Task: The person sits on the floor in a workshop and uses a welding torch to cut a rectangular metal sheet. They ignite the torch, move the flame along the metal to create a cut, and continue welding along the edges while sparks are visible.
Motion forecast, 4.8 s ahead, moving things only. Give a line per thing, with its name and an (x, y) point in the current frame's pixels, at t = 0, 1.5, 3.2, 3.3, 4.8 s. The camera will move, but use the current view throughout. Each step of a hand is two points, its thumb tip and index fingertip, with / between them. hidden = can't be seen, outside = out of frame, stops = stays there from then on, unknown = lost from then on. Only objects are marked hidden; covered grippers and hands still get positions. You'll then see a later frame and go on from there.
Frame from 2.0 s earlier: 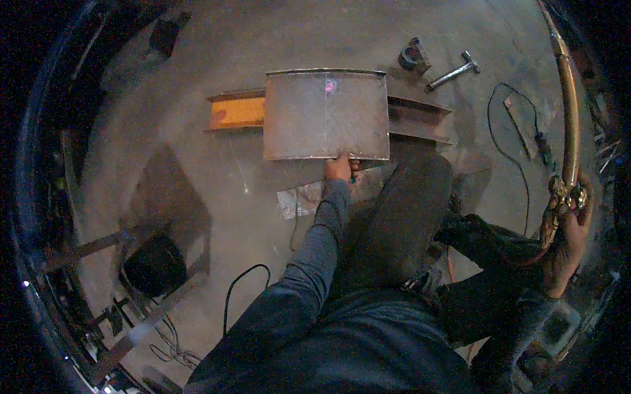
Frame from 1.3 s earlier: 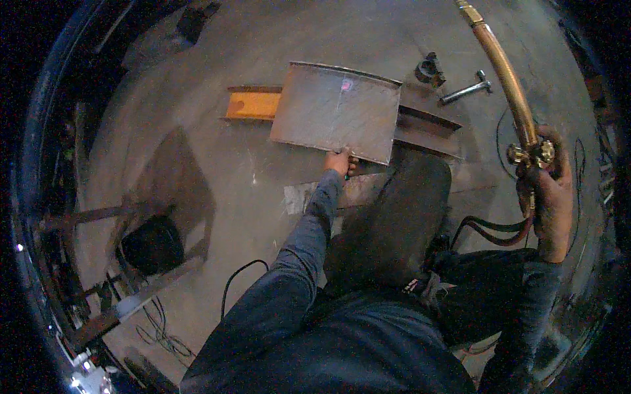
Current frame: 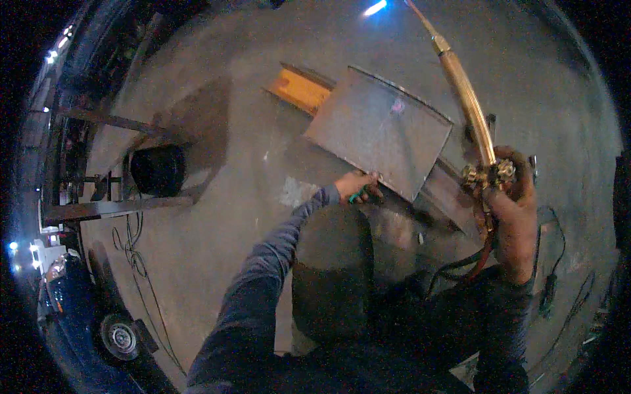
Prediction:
brass cutting torch: (471, 116) (408, 240) (398, 253) stops
left hand: (379, 178)/(377, 188) (426, 219)/(424, 202) (412, 228)/(404, 219) (412, 228)/(404, 219) (408, 223)/(400, 217)
right hand: (491, 188)/(500, 151) (400, 294)/(420, 280) (394, 300)/(410, 295) (394, 300)/(410, 295) (389, 298)/(405, 292)

